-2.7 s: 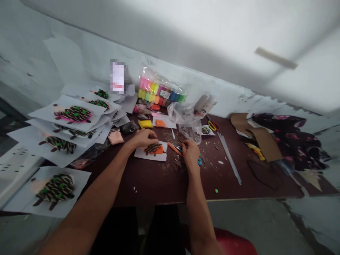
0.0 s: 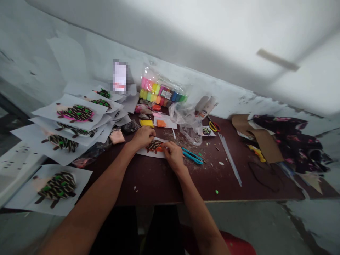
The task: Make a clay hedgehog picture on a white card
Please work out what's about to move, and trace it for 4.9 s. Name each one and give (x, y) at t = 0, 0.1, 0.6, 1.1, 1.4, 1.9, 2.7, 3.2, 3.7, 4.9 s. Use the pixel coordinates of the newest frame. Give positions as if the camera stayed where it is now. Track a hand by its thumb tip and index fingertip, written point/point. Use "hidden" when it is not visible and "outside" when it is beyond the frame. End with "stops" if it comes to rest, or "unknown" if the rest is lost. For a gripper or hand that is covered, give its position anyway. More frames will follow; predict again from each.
teal-handled scissors: (192, 157) (192, 157) (192, 157) (192, 157) (192, 157) (192, 157) (192, 157) (185, 154) (186, 157) (190, 160)
left hand: (152, 136)/(154, 137) (152, 136)/(155, 137) (152, 135)/(155, 137) (159, 139)/(157, 136) (159, 141)/(157, 136) (159, 142)/(157, 136) (152, 133)/(156, 134) stops
right hand: (163, 146)/(159, 147) (163, 146)/(160, 147) (163, 145)/(160, 147) (162, 145)/(160, 148) (162, 145)/(160, 147) (162, 145)/(160, 147) (188, 145)/(185, 145) (188, 148)/(186, 149) (186, 148)/(182, 146) (166, 147)/(164, 147)

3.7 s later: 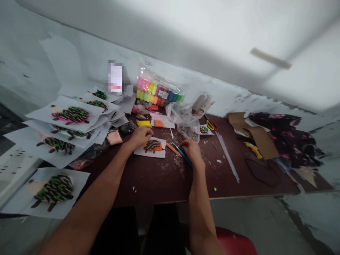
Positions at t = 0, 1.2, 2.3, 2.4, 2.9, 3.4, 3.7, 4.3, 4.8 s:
left hand: (149, 135)/(153, 136) (149, 135)/(153, 135) (156, 142)/(155, 135) stops
right hand: (184, 147)/(180, 145) (164, 147)/(162, 147) (161, 147)/(159, 148) stops

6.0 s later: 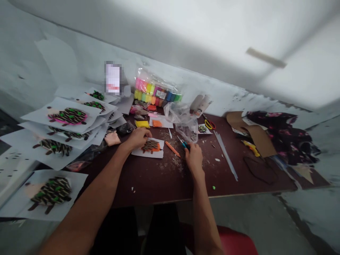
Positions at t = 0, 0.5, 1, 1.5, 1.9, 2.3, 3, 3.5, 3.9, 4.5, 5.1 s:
teal-handled scissors: (185, 146) (191, 150) stops
short brown twig: hidden hidden (166, 143) (160, 147) (158, 147) hidden hidden hidden hidden hidden hidden
left hand: (145, 137)/(150, 138) (146, 137)/(151, 138) (146, 136)/(152, 137) (148, 136)/(152, 136) (155, 139)/(158, 137) (155, 138)/(158, 136) (145, 138)/(154, 136) stops
right hand: (187, 149)/(186, 145) (184, 150)/(184, 151) (170, 144)/(167, 145) (163, 147)/(159, 149) (160, 148)/(158, 149) (158, 147)/(157, 150) (157, 147)/(157, 149) (157, 147)/(157, 149) (157, 146)/(157, 150) (155, 150)/(154, 142) (150, 154)/(151, 143)

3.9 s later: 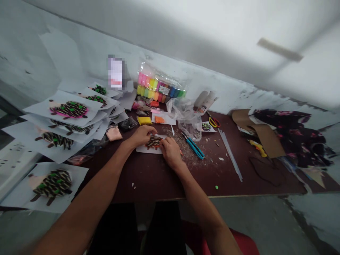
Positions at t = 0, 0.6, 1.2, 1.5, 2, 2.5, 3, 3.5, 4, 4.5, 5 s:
short brown twig: hidden hidden hidden hidden hidden hidden hidden (171, 139) (167, 140) (170, 144) (170, 146)
left hand: (148, 136)/(156, 135) (149, 137)/(156, 135) (148, 134)/(156, 134) (149, 134)/(156, 134) (155, 135)/(157, 137) (156, 136)/(157, 137) (155, 135)/(156, 137) stops
right hand: (159, 143)/(159, 147) (156, 147)/(156, 138) (151, 151)/(153, 140) (154, 147)/(155, 136) (174, 139)/(172, 133) (184, 138)/(181, 134) (181, 138)/(178, 138) (176, 137)/(173, 137) (170, 141)/(166, 141) (172, 144)/(169, 146) (172, 143)/(170, 146)

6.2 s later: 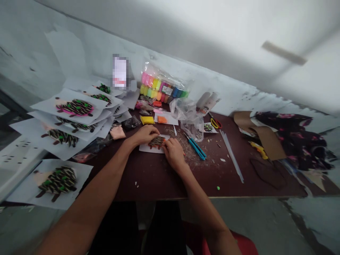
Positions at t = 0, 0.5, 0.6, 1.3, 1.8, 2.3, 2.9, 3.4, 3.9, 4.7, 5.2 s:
teal-handled scissors: (196, 148) (196, 148) (196, 148) (196, 148) (196, 148) (196, 148) (196, 148) (196, 148) (187, 144) (187, 147) (187, 147)
left hand: (157, 135)/(159, 136) (159, 142)/(160, 136) (159, 143)/(160, 136) (159, 142)/(160, 135) (159, 140)/(160, 134) (155, 131)/(159, 133) (150, 130)/(157, 131) stops
right hand: (162, 145)/(161, 147) (162, 144)/(162, 147) (162, 144)/(162, 147) (161, 145)/(161, 147) (166, 143)/(164, 145) (177, 142)/(174, 143) (191, 146)/(191, 144) (205, 151)/(201, 146) (186, 145)/(188, 145) (198, 135)/(193, 135) (197, 139)/(193, 136)

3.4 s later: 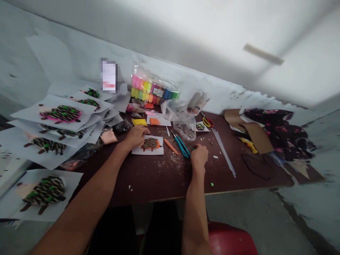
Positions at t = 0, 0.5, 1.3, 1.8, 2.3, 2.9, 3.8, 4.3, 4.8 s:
right hand: (198, 149)/(195, 145) (179, 144)/(181, 144) (190, 134)/(186, 134) (190, 138)/(186, 136) (187, 138)/(183, 130) (199, 135)/(196, 130) (188, 137)/(187, 135) (190, 139)/(187, 138) (189, 141)/(185, 139)

